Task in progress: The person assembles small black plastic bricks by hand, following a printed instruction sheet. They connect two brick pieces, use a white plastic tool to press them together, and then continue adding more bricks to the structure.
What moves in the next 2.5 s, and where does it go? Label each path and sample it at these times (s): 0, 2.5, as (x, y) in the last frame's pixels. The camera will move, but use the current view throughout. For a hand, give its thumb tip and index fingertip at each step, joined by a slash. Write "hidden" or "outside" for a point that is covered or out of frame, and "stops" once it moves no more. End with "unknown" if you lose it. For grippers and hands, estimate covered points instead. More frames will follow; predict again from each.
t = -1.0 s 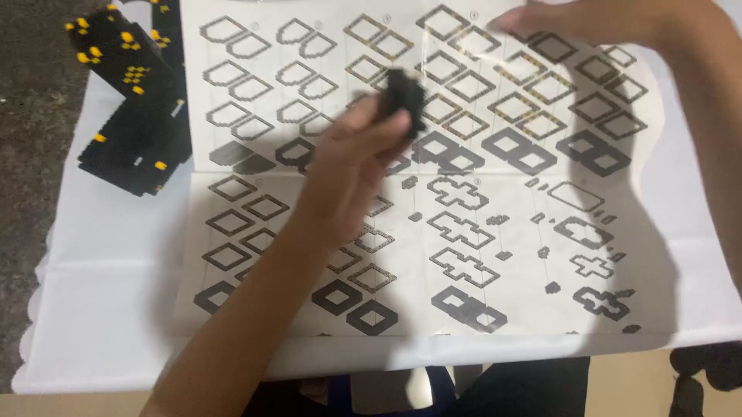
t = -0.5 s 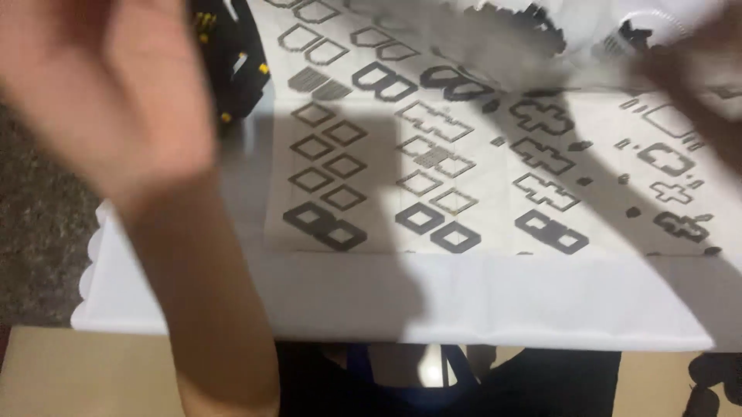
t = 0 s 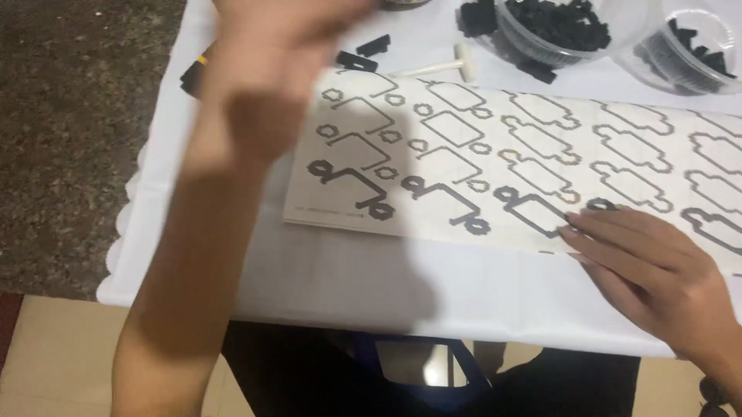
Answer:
printed instruction sheet: (533, 168) (549, 138)
left hand: (350, 21)/outside outside
right hand: (581, 256)/(567, 236) (686, 10)/(691, 30)

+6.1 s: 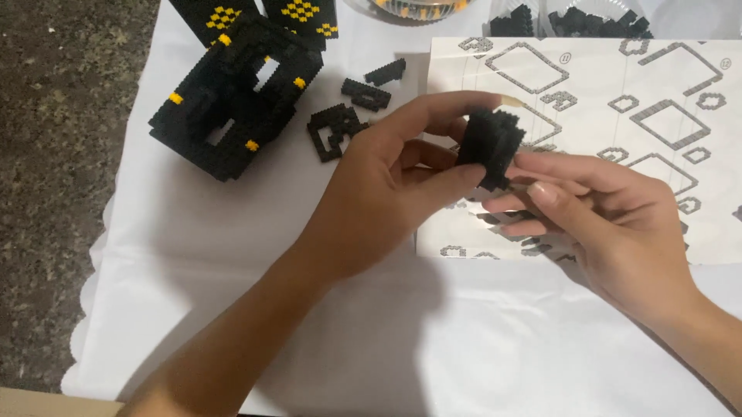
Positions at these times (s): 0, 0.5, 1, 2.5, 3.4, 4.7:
flat black brick piece: (478, 145) (494, 157) (465, 136) (491, 149) (491, 148) (492, 155)
chunky black brick piece: (502, 151) (518, 166) (524, 156) (516, 167) (516, 164) (510, 171)
left hand: (479, 172)/(498, 110) (488, 183)/(508, 121) (466, 158)/(471, 102) (490, 175)/(492, 112) (490, 168)/(486, 122) (494, 173)/(489, 132)
right hand: (535, 195)/(516, 164) (526, 200)/(510, 170) (536, 194)/(520, 162) (522, 208)/(522, 160) (523, 208)/(521, 165) (524, 214)/(515, 165)

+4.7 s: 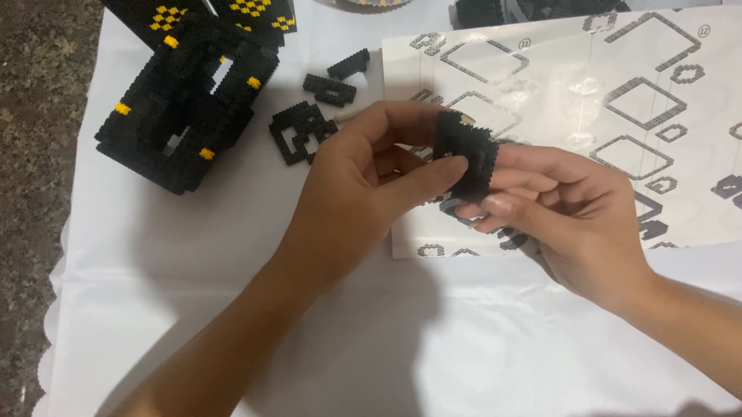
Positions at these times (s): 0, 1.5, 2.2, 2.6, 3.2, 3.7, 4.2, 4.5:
flat black brick piece: (454, 148) (483, 155) (499, 164) (504, 170) (508, 177) (503, 177) (479, 176) (482, 184)
chunky black brick piece: (480, 162) (541, 164) (542, 163) (541, 170) (542, 174) (535, 185) (498, 181) (499, 184)
left hand: (456, 168)/(451, 123) (463, 163)/(488, 87) (486, 180)/(500, 100) (494, 189)/(507, 111) (504, 203)/(511, 120) (505, 212)/(508, 133) (494, 212)/(489, 142) (503, 228)/(496, 162)
right hand: (497, 206)/(485, 155) (552, 200)/(535, 157) (544, 202)/(530, 150) (534, 210)/(528, 163) (523, 216)/(529, 171) (519, 214)/(521, 171) (506, 215)/(494, 153) (502, 223)/(500, 160)

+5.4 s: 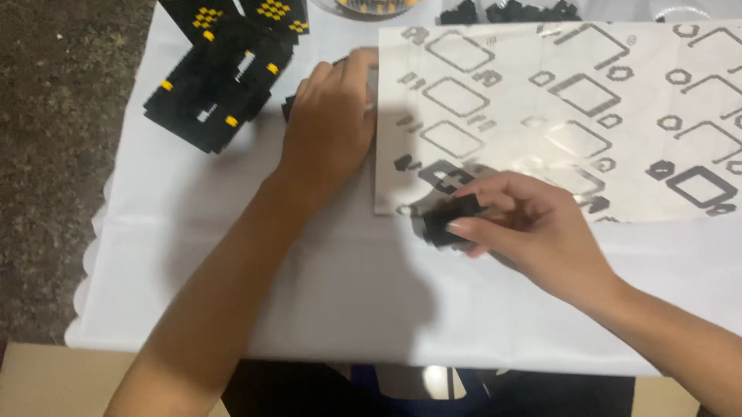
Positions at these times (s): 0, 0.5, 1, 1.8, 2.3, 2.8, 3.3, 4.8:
flat black brick piece: (450, 217) (476, 226) (483, 229) (485, 228) (483, 225) (487, 228) (484, 226) (558, 207)
chunky black brick piece: (448, 229) (471, 239) (475, 243) (478, 241) (480, 240) (484, 235) (484, 235) (562, 212)
small white plastic mallet: (325, 83) (310, 78) (394, 260) (413, 261) (419, 261) (408, 235) (417, 236) (454, 234)
left hand: (372, 104)/(373, 79) (249, 116)/(259, 100) (375, 346)/(381, 319) (376, 332)/(377, 313) (363, 329)/(367, 302) (366, 302)/(384, 283) (368, 305)/(380, 284) (397, 313)/(416, 288)
right hand: (459, 227)/(458, 200) (476, 248)/(469, 203) (479, 246)/(472, 229) (481, 246)/(467, 213) (484, 239)/(470, 201) (492, 204)/(474, 214) (489, 211)/(469, 191) (514, 225)/(539, 189)

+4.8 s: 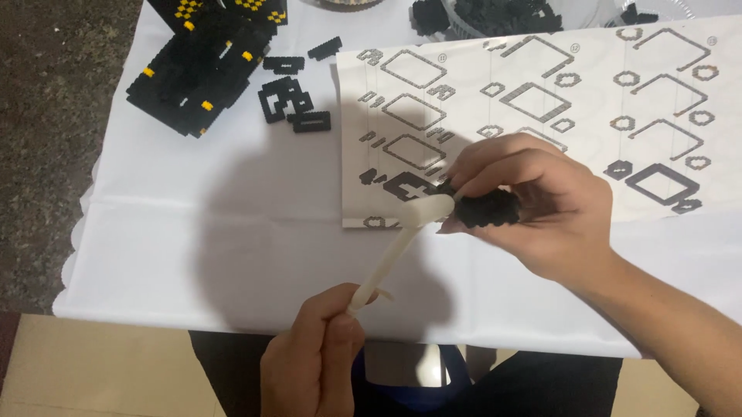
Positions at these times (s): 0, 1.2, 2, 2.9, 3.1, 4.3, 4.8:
flat black brick piece: (487, 208) (492, 195) (473, 207) (398, 244) (395, 254) (507, 127) (510, 140)
chunky black brick piece: (490, 213) (501, 197) (486, 203) (399, 250) (393, 258) (516, 133) (514, 137)
small white plastic mallet: (403, 240) (432, 233) (459, 252) (468, 244) (435, 203) (379, 92) (506, 170)
left hand: (343, 318)/(368, 294) (351, 306)/(382, 288) (365, 323)/(390, 283) (381, 290)/(383, 267) (369, 251)/(379, 229) (491, 151)/(475, 112) (484, 187)/(469, 125)
right hand: (450, 228)/(467, 193) (463, 229)/(440, 152) (472, 233)/(436, 182) (441, 230)/(415, 221) (418, 254)/(387, 201) (516, 160)/(531, 87) (524, 170)/(529, 140)

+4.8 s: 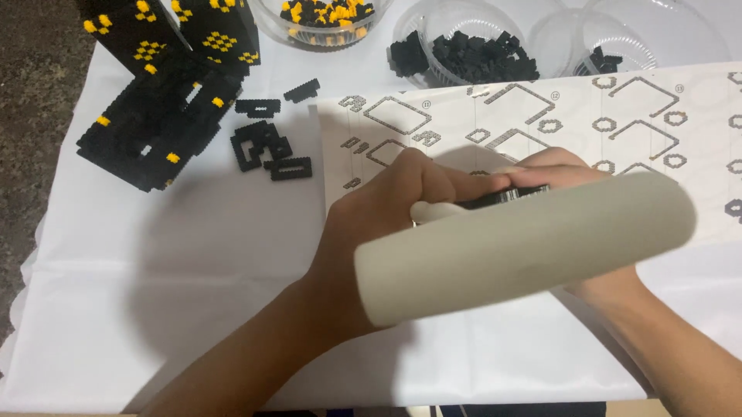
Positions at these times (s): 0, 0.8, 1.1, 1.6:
flat black brick piece: (506, 197) (500, 196) (493, 188) (486, 172)
chunky black brick piece: (509, 195) (506, 200) (497, 191) (495, 176)
small white plastic mallet: (510, 241) (555, 248) (467, 232) (345, 80)
left hand: (488, 259)/(467, 190) (466, 224)/(447, 215) (473, 223)/(439, 206) (473, 207)/(467, 163)
right hand: (517, 221)/(520, 190) (501, 217)/(509, 164) (497, 211)/(522, 149) (489, 211)/(515, 132)

